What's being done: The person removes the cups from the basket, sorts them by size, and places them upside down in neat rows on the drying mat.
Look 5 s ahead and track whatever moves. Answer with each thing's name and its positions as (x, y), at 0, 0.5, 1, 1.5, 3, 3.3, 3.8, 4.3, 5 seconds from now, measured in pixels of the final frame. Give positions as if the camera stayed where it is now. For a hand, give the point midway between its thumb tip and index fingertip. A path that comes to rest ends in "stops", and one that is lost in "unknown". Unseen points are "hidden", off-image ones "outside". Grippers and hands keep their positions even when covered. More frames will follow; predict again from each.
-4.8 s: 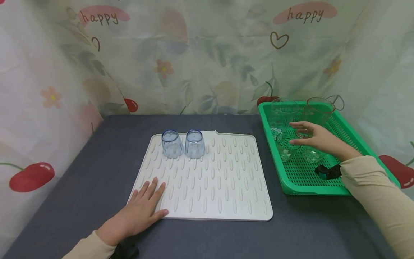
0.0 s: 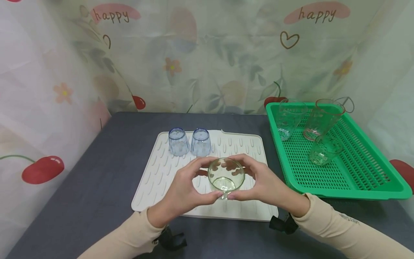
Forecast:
small green glass: (226, 177) (226, 176) (224, 174) (227, 170) (231, 134) (228, 136) (225, 142) stops
left hand: (220, 174) (220, 173) (217, 172) (211, 170) (171, 174) (172, 180) (175, 188) stops
right hand: (226, 176) (223, 180) (224, 182) (233, 172) (228, 128) (225, 131) (222, 135) stops

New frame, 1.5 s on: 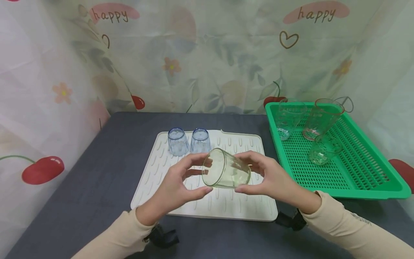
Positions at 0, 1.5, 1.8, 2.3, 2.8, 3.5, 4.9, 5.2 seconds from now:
small green glass: (226, 170) (230, 133) (227, 136) (225, 142) stops
left hand: (210, 170) (170, 174) (172, 180) (174, 188) stops
right hand: (232, 172) (227, 128) (225, 131) (221, 135) (220, 137) (220, 137) (220, 137) (223, 129)

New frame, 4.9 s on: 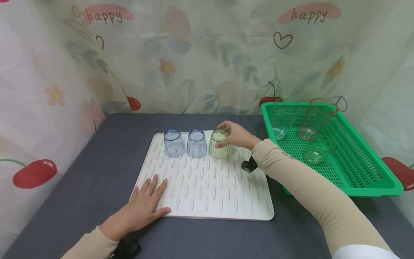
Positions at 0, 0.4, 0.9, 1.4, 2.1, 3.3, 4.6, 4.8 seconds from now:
right hand: (216, 137) (219, 130) (240, 108) (281, 95) (318, 115) (317, 138) (314, 141) (313, 142)

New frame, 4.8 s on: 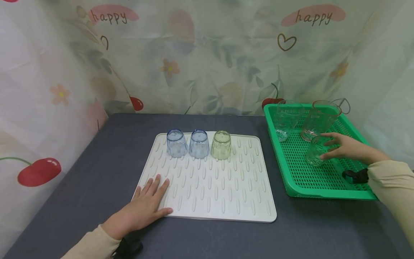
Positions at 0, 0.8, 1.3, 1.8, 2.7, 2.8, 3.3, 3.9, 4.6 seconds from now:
small green glass: (320, 150) (316, 141) (314, 127) (279, 135) (230, 184) (229, 186) (226, 187) (224, 184) (223, 183)
right hand: (316, 144) (311, 135) (310, 120) (278, 132) (226, 182) (225, 183) (224, 186) (223, 184) (220, 187)

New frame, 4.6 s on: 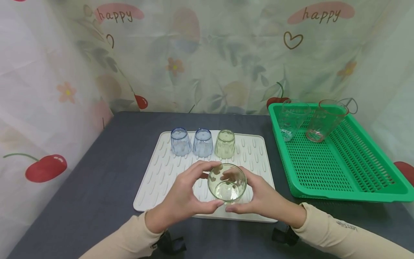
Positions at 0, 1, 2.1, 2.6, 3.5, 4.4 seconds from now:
small green glass: (227, 183) (233, 176) (259, 128) (259, 126) (251, 138) (249, 145)
left hand: (222, 181) (212, 175) (175, 156) (174, 165) (177, 181) (177, 188)
right hand: (224, 187) (240, 177) (265, 120) (258, 118) (248, 130) (245, 137)

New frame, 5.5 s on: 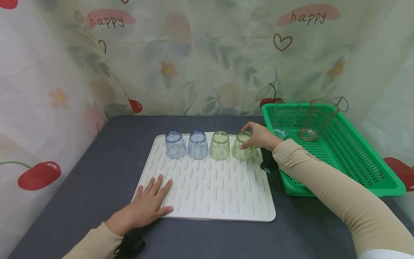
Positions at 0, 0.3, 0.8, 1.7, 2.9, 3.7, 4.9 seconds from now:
tall clear glass: (284, 120) (284, 120) (284, 120) (284, 120) (284, 120) (284, 120) (300, 117)
right hand: (240, 139) (240, 139) (239, 136) (269, 101) (287, 104) (286, 109) (305, 102)

